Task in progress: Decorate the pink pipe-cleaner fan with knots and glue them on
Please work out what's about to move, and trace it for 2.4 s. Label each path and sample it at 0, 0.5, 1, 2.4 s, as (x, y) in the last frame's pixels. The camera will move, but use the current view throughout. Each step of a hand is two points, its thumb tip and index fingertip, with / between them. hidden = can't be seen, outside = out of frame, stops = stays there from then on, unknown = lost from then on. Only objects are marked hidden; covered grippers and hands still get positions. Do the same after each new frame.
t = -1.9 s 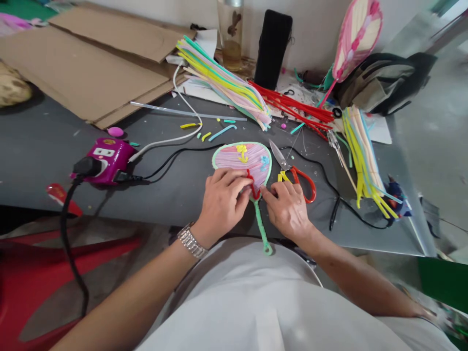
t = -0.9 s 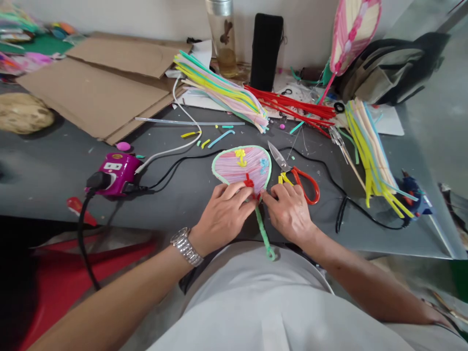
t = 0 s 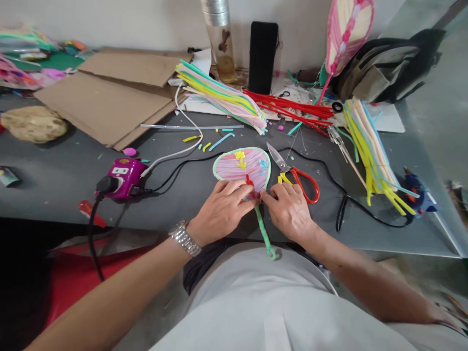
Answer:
left hand: (251, 206)/(256, 204) (252, 202)/(254, 201) (230, 191)/(245, 189) (239, 198)/(250, 191)
right hand: (268, 198)/(262, 194) (269, 198)/(265, 197) (271, 198)/(264, 197) (260, 193)/(252, 187)

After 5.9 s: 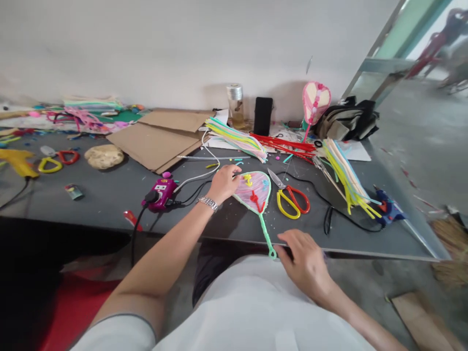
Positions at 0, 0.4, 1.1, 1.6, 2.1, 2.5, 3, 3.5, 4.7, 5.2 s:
pink pipe-cleaner fan with green handle and red knot: (253, 191) (252, 199) (258, 227) (244, 213) (243, 214) (252, 222) (245, 221) (251, 225) stops
blue hot glue gun: (389, 207) (389, 207) (389, 207) (390, 208) (370, 211) (347, 214) (301, 245) (288, 250) (283, 262) (283, 263)
left hand: (238, 178)/(241, 173) (237, 181)/(239, 183) (267, 219)/(265, 211) (241, 198)/(237, 193) (240, 205)/(236, 198) (247, 217)/(243, 213) (238, 226)/(238, 227) (241, 233)/(241, 232) (246, 230)/(248, 232) (245, 230)/(247, 231)
right hand: (275, 245)/(278, 238) (284, 241)/(278, 238) (305, 193)/(300, 194) (413, 208)/(416, 207) unknown

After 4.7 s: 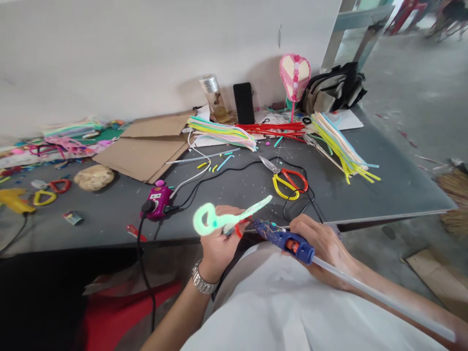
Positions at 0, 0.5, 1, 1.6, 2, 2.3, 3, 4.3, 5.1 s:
pink pipe-cleaner fan with green handle and red knot: (247, 214) (246, 213) (246, 213) (245, 213) (245, 214) (246, 214) (246, 215) (245, 215) (247, 226)
blue hot glue gun: (288, 242) (288, 243) (284, 243) (284, 244) (285, 246) (287, 244) (286, 246) (300, 232) (331, 217)
left hand: (244, 218)/(246, 219) (243, 218)/(245, 219) (242, 218)/(245, 219) (241, 219)/(244, 221) (241, 219)/(245, 221) (243, 220)/(246, 221) (240, 220)/(246, 221) (240, 221)/(242, 221) (236, 215)/(234, 214)
right hand: (288, 245)/(293, 246) (286, 246)/(294, 247) (284, 246)/(289, 245) (285, 247)/(289, 245) (285, 249)/(291, 248) (287, 249)/(293, 248) (284, 252)/(291, 250) (292, 247)/(298, 250) (314, 229)/(310, 232)

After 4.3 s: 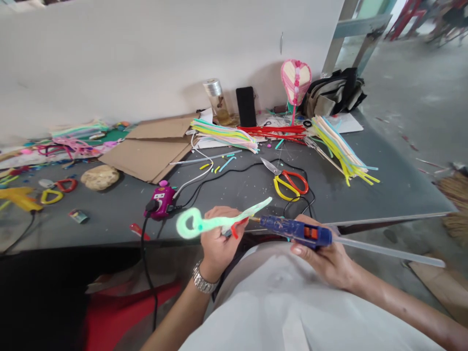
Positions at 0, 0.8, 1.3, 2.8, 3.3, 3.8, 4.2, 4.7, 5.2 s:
pink pipe-cleaner fan with green handle and red knot: (247, 214) (249, 225) (249, 224) (248, 223) (244, 222) (248, 223) (244, 225) stops
blue hot glue gun: (300, 231) (334, 214) (340, 212) hidden (381, 162) stops
left hand: (242, 220)/(244, 220) (238, 215)/(236, 214) (242, 215)/(240, 216) (245, 219)/(243, 217) (236, 215)/(237, 214) (237, 213)/(237, 215) (234, 212)/(238, 215) (240, 216)/(240, 218) (239, 219)/(238, 221)
right hand: (292, 245)/(299, 249) (314, 228)/(310, 231) (320, 226)/(315, 229) unknown

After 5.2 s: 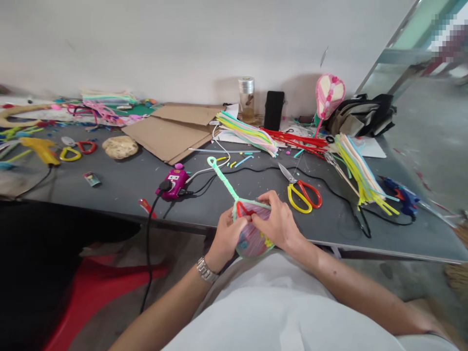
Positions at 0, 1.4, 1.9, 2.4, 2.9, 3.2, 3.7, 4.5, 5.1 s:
pink pipe-cleaner fan with green handle and red knot: (253, 229) (251, 231) (250, 232) (252, 231) (251, 232) (253, 206) (241, 146) (241, 147) (258, 165)
left hand: (251, 219)/(249, 220) (249, 223)/(249, 223) (250, 221)/(250, 220) (253, 220)/(251, 223) (251, 217)/(251, 218) (253, 187)/(252, 191) (232, 137)/(231, 137) (233, 139)/(232, 140) (255, 155)/(254, 154)
right hand: (255, 215)/(258, 202) (262, 228)/(248, 223) (262, 230)/(247, 220) (268, 230)/(253, 223) (264, 225)/(250, 219) (264, 199)/(251, 193) (269, 118)/(283, 112) (265, 120)/(281, 112) (265, 146)/(263, 144)

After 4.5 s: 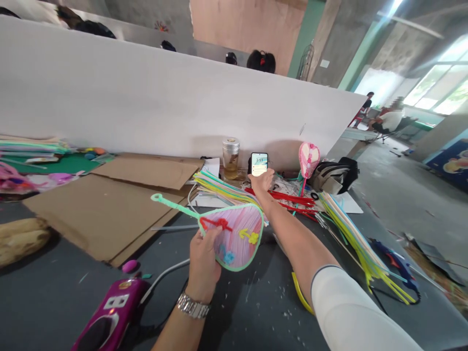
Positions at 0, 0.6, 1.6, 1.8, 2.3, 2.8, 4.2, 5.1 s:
pink pipe-cleaner fan with green handle and red knot: (235, 234) (262, 263) (260, 264) (261, 265) (262, 269) stops
left hand: (225, 226)/(221, 222) (256, 247)/(253, 242) (264, 251)/(260, 243) (264, 251)/(261, 243) (263, 255)/(262, 248) (265, 256)/(265, 247) (265, 253)/(266, 246) (264, 251)/(261, 245)
right hand: (250, 177)/(266, 170) (265, 230)/(262, 226) (275, 257)/(261, 250) (275, 257)/(262, 250) (276, 256)/(265, 251) (273, 253)/(271, 254) (274, 256)/(264, 252) (275, 254)/(264, 253)

